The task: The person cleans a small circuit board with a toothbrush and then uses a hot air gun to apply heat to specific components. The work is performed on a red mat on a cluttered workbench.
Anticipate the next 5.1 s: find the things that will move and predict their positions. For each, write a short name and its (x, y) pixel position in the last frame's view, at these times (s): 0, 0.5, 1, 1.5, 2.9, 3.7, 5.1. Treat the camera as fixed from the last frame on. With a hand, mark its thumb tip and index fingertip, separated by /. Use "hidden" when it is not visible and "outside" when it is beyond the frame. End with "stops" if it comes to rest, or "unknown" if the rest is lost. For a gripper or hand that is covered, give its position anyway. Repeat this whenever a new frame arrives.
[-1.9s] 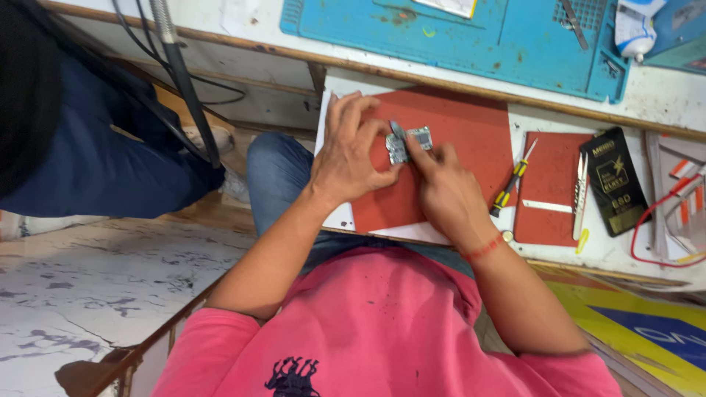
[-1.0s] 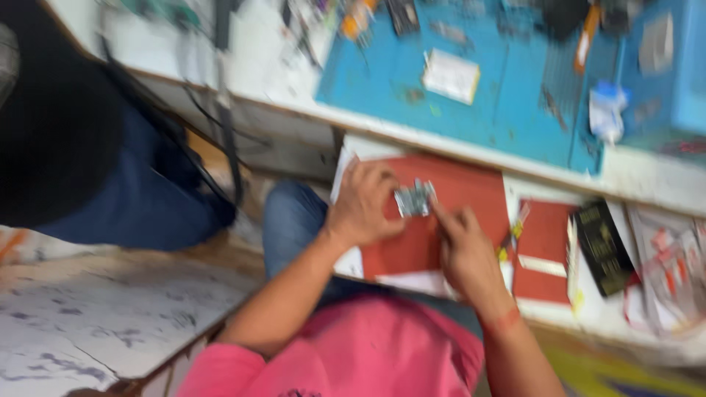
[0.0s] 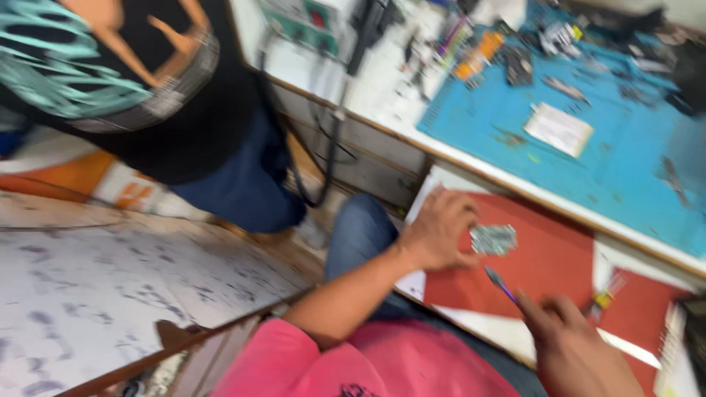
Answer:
purple and teal toothbrush: (511, 296) (518, 257) (530, 241) (521, 230) (524, 232) (521, 234) (555, 247)
left hand: (478, 261)/(473, 225) (483, 261)/(481, 228) (492, 254)/(487, 224) (488, 252)/(485, 223) (490, 253)/(484, 224) (489, 254)/(483, 227) (486, 258)/(480, 224)
right hand: (540, 329)/(523, 296) (532, 287)/(520, 250) (531, 281)/(523, 243) (524, 277)/(516, 241) (533, 277)/(521, 240) (532, 272)/(526, 238) (549, 276)/(556, 247)

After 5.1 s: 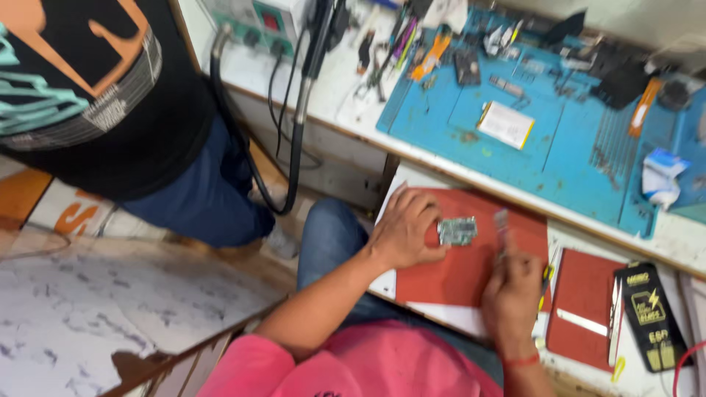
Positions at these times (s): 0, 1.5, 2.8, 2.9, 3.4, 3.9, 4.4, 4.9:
purple and teal toothbrush: (504, 235) (474, 234) (465, 250) (469, 243) (449, 249) outside (468, 245) (413, 298)
right hand: (500, 263)/(506, 235) (486, 268)/(479, 236) (483, 280)/(474, 244) (482, 281)/(475, 245) (461, 277)/(454, 249) (519, 304)/(529, 269) (480, 273)/(472, 240) (415, 346)/(416, 315)

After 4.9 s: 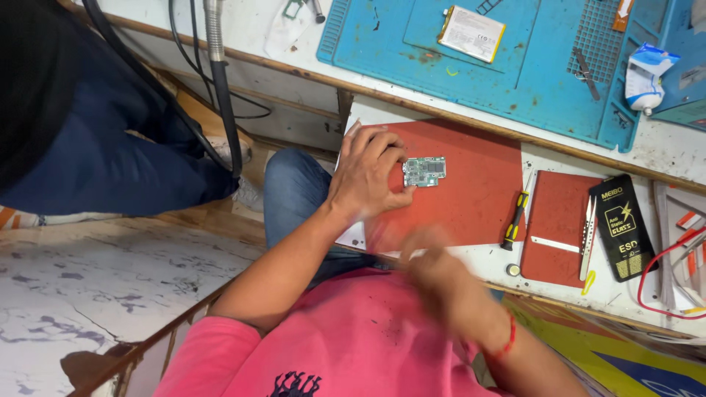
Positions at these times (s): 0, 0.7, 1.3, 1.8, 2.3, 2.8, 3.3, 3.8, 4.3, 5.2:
purple and teal toothbrush: (386, 254) (432, 182) (446, 164) (450, 170) (441, 166) (433, 170) (419, 179) (424, 181) (434, 181) (433, 180)
right hand: (392, 303)/(390, 272) (450, 214)/(433, 179) (454, 212)/(440, 177) (458, 214)/(446, 175) (449, 205)/(440, 172) (449, 206)/(436, 172) (444, 211)/(426, 176) (457, 212)/(435, 179) (456, 215)/(441, 174) (457, 210)/(439, 173)

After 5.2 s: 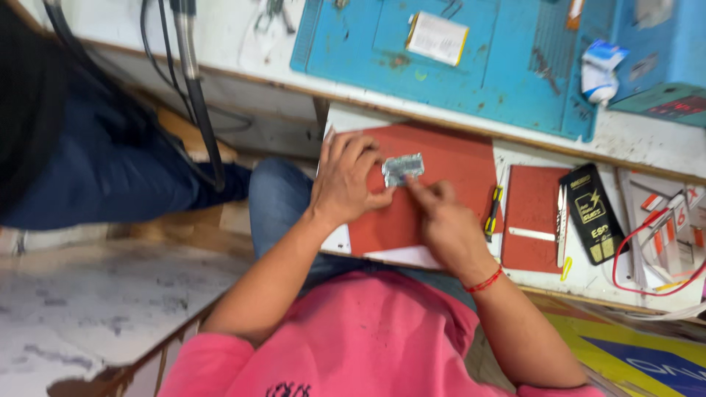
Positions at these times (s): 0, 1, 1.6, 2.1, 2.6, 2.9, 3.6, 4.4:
purple and teal toothbrush: (407, 180) (267, 173) (323, 166) (422, 160) (407, 185) (403, 180) (408, 190) (438, 178)
right hand: (432, 206)/(412, 172) (272, 165)/(252, 148) (338, 185)/(323, 154) (437, 202)/(422, 170) (433, 218)/(412, 185) (431, 214)/(411, 185) (432, 225)/(414, 189) (441, 209)/(431, 177)

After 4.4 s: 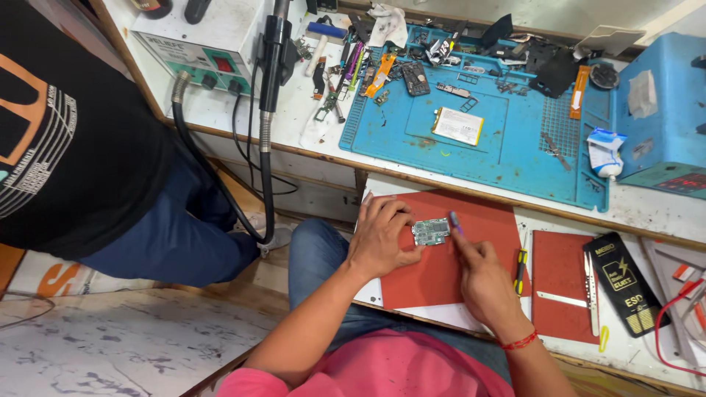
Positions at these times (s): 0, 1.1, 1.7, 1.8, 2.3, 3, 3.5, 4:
purple and teal toothbrush: (459, 230) (436, 239) (455, 215) (436, 232) (425, 225) (430, 224) (479, 232) (443, 210)
left hand: (419, 246)/(409, 220) (416, 253)/(404, 226) (427, 242)/(418, 218) (425, 236)/(416, 213) (418, 231)/(411, 207) stops
right hand: (462, 259)/(453, 230) (459, 265)/(440, 233) (474, 252)/(460, 222) (460, 265)/(437, 235) (448, 253)/(428, 224) (447, 257)/(436, 224) (479, 231)/(481, 200) (456, 245)/(443, 214)

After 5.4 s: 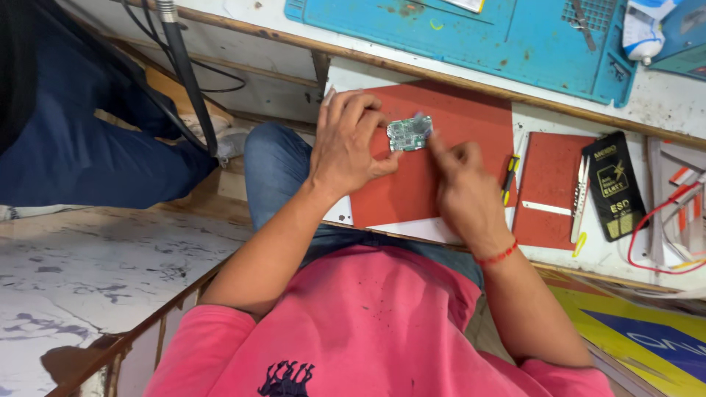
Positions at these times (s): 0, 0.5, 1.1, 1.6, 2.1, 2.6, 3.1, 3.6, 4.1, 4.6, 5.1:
purple and teal toothbrush: (428, 133) (409, 153) (410, 152) (447, 161) (459, 148) (394, 180) (497, 177) (424, 148) stops
left hand: (396, 157)/(383, 127) (396, 161)/(384, 131) (395, 160)/(382, 128) (396, 161)/(384, 128) (396, 162)/(386, 131) (397, 165)/(387, 129) (396, 164)/(387, 132) (402, 170)/(391, 133) (402, 168)/(393, 133) (404, 165)/(395, 128) (400, 160)/(391, 129)
right hand: (446, 172)/(430, 139) (440, 194)/(421, 152) (423, 184)/(412, 155) (450, 171)/(447, 144) (466, 200)/(450, 155) (436, 235)/(415, 204) (499, 179)/(512, 147) (433, 185)/(425, 153) (439, 182)/(431, 152) (446, 177)/(436, 141) (442, 181)/(433, 146)

